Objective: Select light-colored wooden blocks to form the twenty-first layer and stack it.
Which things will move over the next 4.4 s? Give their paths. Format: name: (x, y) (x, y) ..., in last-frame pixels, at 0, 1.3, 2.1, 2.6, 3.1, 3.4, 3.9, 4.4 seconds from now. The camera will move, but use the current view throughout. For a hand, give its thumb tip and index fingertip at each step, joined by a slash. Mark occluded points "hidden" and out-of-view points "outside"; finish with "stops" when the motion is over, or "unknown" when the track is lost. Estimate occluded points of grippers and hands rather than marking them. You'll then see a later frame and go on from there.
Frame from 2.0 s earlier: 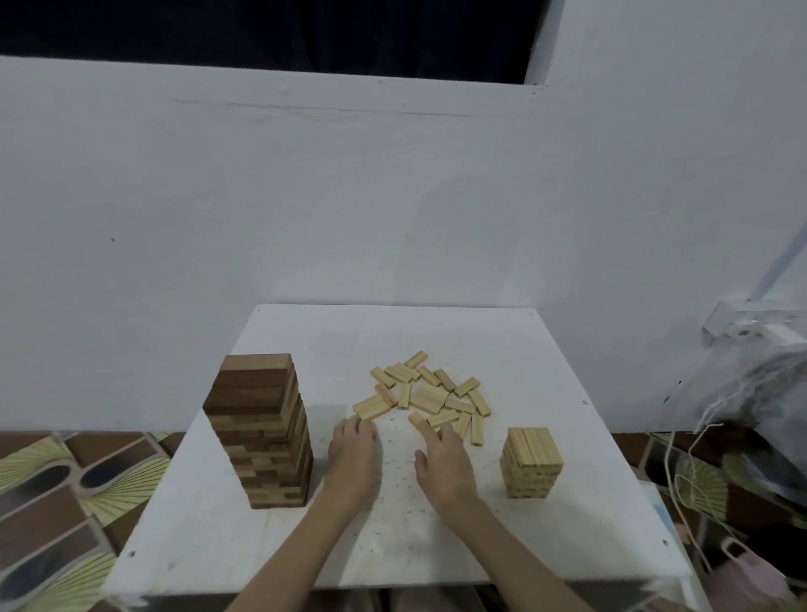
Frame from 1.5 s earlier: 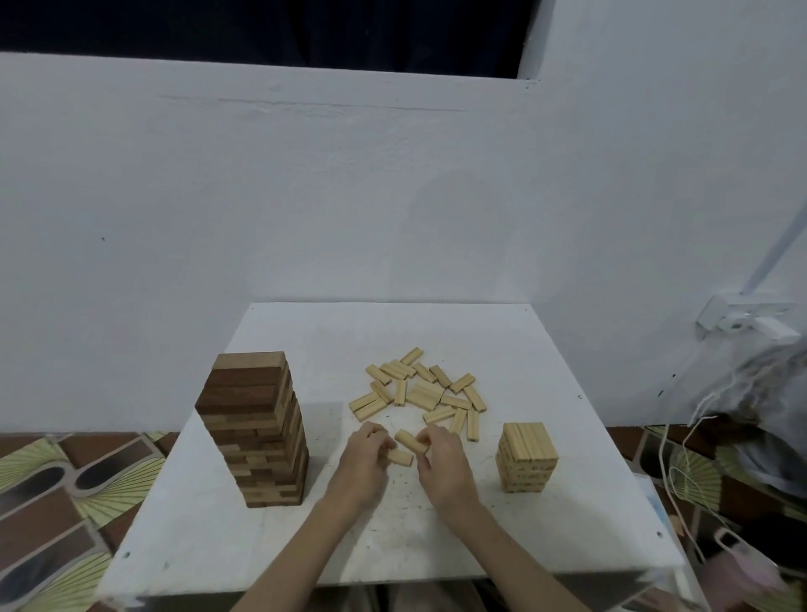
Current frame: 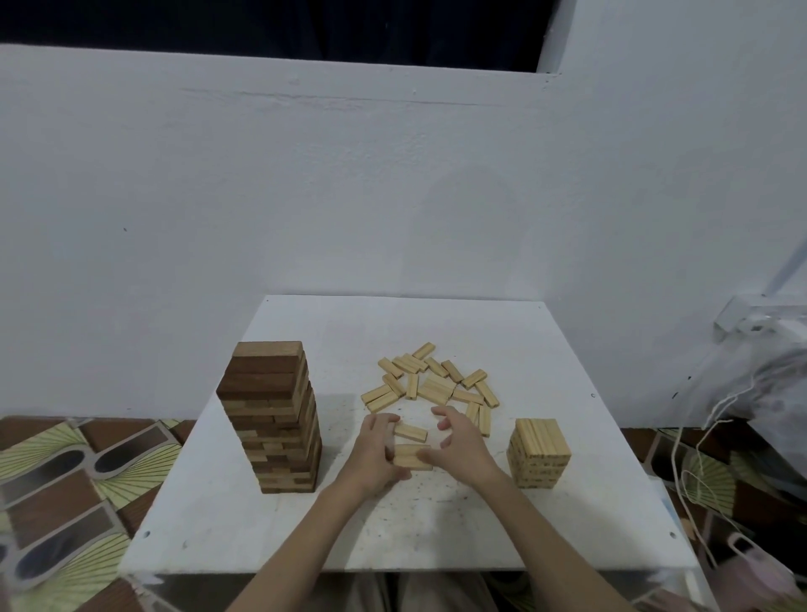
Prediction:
left hand: (411, 473)/(400, 417) (408, 464)/(396, 424) (408, 456)/(394, 425) stops
right hand: (418, 448)/(428, 408) (437, 455)/(435, 418) (436, 450)/(440, 427) stops

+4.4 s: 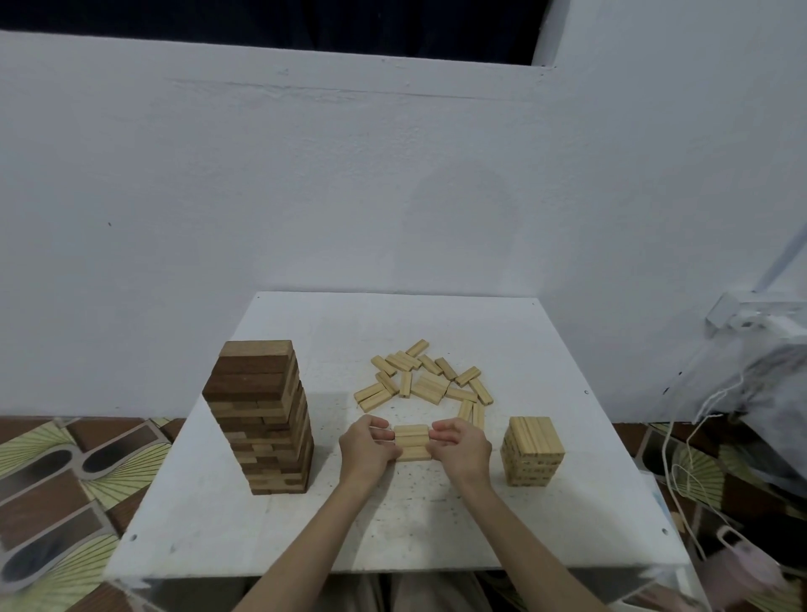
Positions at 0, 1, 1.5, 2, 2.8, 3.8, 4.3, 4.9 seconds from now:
row of three light wooden blocks: (411, 442) (438, 395) (512, 403) (534, 424) stops
left hand: (399, 452)/(388, 430) (423, 407)/(409, 385) (500, 415)/(481, 389) (524, 438)/(503, 410) (527, 441)/(507, 416) (481, 382)/(494, 391) (521, 414)/(539, 395) (528, 421)/(574, 417)
right hand: (427, 449)/(430, 431) (456, 403)/(460, 386) (533, 414)/(542, 392) (556, 433)/(561, 411) (558, 439)/(563, 417) (585, 399)/(581, 395) (598, 426)/(554, 405) (586, 424)/(550, 403)

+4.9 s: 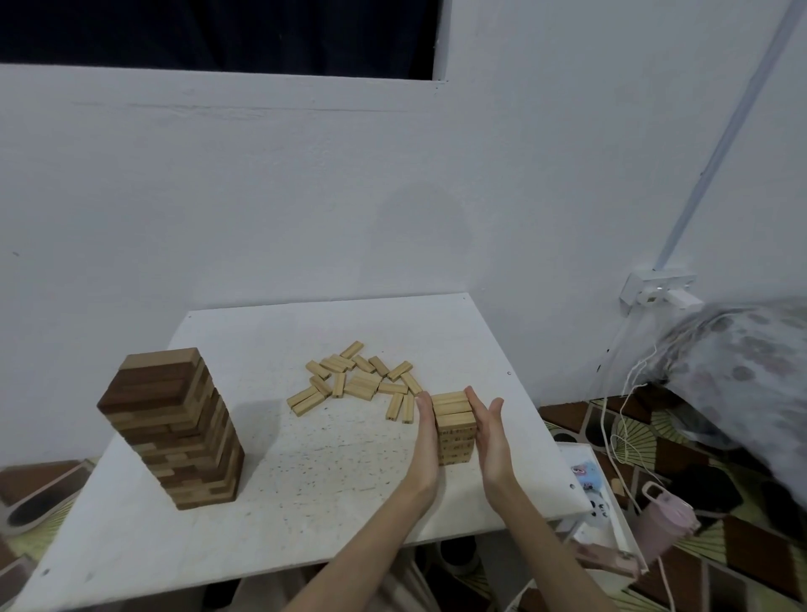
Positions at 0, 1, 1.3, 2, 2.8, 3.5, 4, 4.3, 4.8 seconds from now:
left hand: (431, 398)/(471, 390) (449, 445)/(439, 367) (449, 442)/(440, 367) (442, 454)/(432, 371) (398, 404)/(418, 415) (394, 386)/(412, 391) (371, 385)/(394, 405) (392, 391)/(414, 426) (404, 392)/(438, 424)
right hand: (489, 397)/(463, 384) (460, 444)/(450, 390) (457, 437)/(448, 392) (453, 435)/(441, 393) (506, 392)/(471, 403) (504, 376)/(468, 387) (510, 367)/(471, 384) (507, 393)/(453, 406) (500, 393)/(441, 412)

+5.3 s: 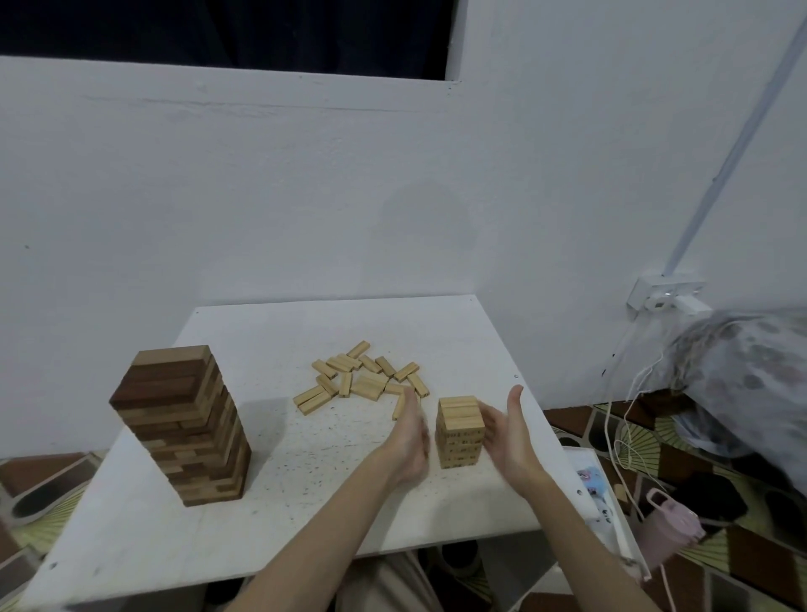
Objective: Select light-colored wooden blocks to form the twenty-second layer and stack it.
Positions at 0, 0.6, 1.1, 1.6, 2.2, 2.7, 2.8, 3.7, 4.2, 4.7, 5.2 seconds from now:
row of three light wooden blocks: (313, 399) (314, 396) (315, 393) (329, 409) (337, 415) (335, 417) (334, 417) (341, 417) (344, 422) stops
left hand: (411, 382)/(425, 410) (318, 375)/(322, 367) (308, 406)/(316, 392) (326, 415)/(320, 387) (338, 427)/(344, 398) (317, 433)/(327, 398) (316, 431)/(321, 389) (345, 438)/(334, 388) (343, 442)/(334, 390) stops
right hand: (512, 386)/(459, 402) (376, 350)/(371, 347) (355, 406)/(347, 396) (344, 410)/(345, 389) (355, 409)/(353, 396) (359, 425)/(349, 407) (364, 429)/(355, 396) (346, 428)/(349, 390) (350, 438)/(351, 390) (347, 442)/(348, 398) (344, 441)/(345, 404)

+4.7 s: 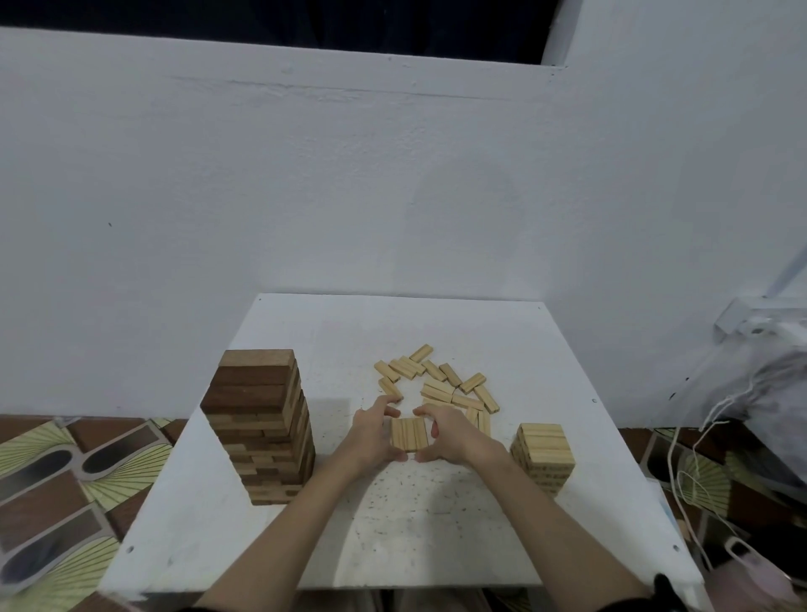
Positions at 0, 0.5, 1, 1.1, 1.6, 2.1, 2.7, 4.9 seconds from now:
row of three light wooden blocks: (410, 434) (410, 435) (416, 423) (421, 413) (508, 404) (550, 436) stops
left hand: (409, 457)/(397, 397) (414, 457)/(400, 397) (426, 442)/(400, 384) (429, 433)/(405, 375) (519, 425)/(487, 351) (572, 461)/(529, 384) (560, 463)/(527, 387) (545, 406)/(510, 373)
right hand: (414, 456)/(413, 407) (410, 455)/(410, 412) (418, 444)/(415, 407) (423, 436)/(417, 396) (516, 429)/(500, 383) (558, 460)/(544, 415) (553, 463)/(541, 419) (572, 387)/(566, 381)

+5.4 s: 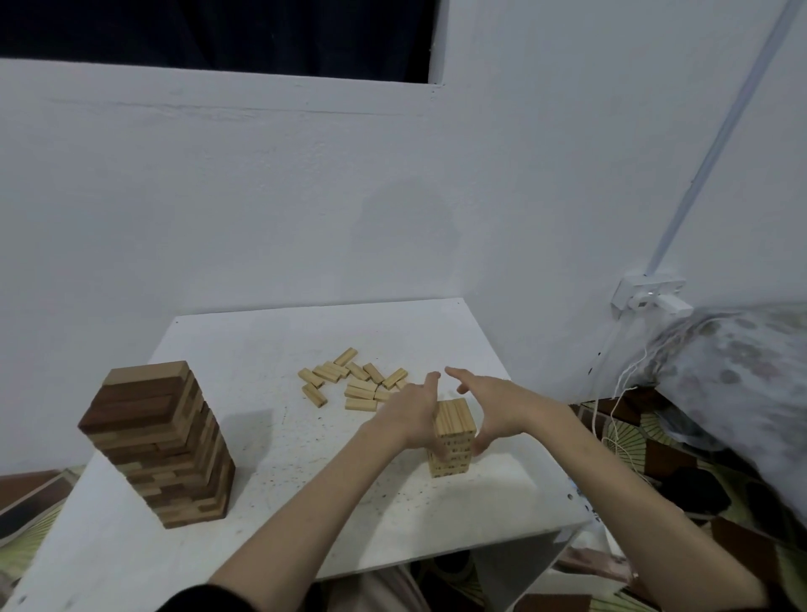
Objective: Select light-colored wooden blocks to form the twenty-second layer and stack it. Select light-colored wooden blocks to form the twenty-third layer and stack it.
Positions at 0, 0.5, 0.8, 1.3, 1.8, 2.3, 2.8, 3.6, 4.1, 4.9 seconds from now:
row of three light wooden blocks: (361, 395) (361, 395) (361, 395) (361, 395) (361, 395) (361, 395) (361, 395) (361, 395) (361, 393) (342, 428)
left hand: (450, 460)/(438, 375) (445, 454)/(436, 370) (446, 453)/(433, 366) (452, 453)/(431, 365) (415, 355)/(402, 371) (396, 388)/(415, 439) (364, 364)/(386, 395) (339, 419)/(351, 398) (349, 403)/(357, 369) (334, 441)/(329, 399)
right hand: (469, 455)/(447, 364) (461, 450)/(438, 367) (461, 449)/(438, 367) (448, 450)/(429, 361) (452, 383)/(466, 363) (479, 376)/(453, 428) (476, 335)/(463, 368) (371, 432)/(365, 402) (378, 416)/(371, 380) (359, 443)/(371, 403)

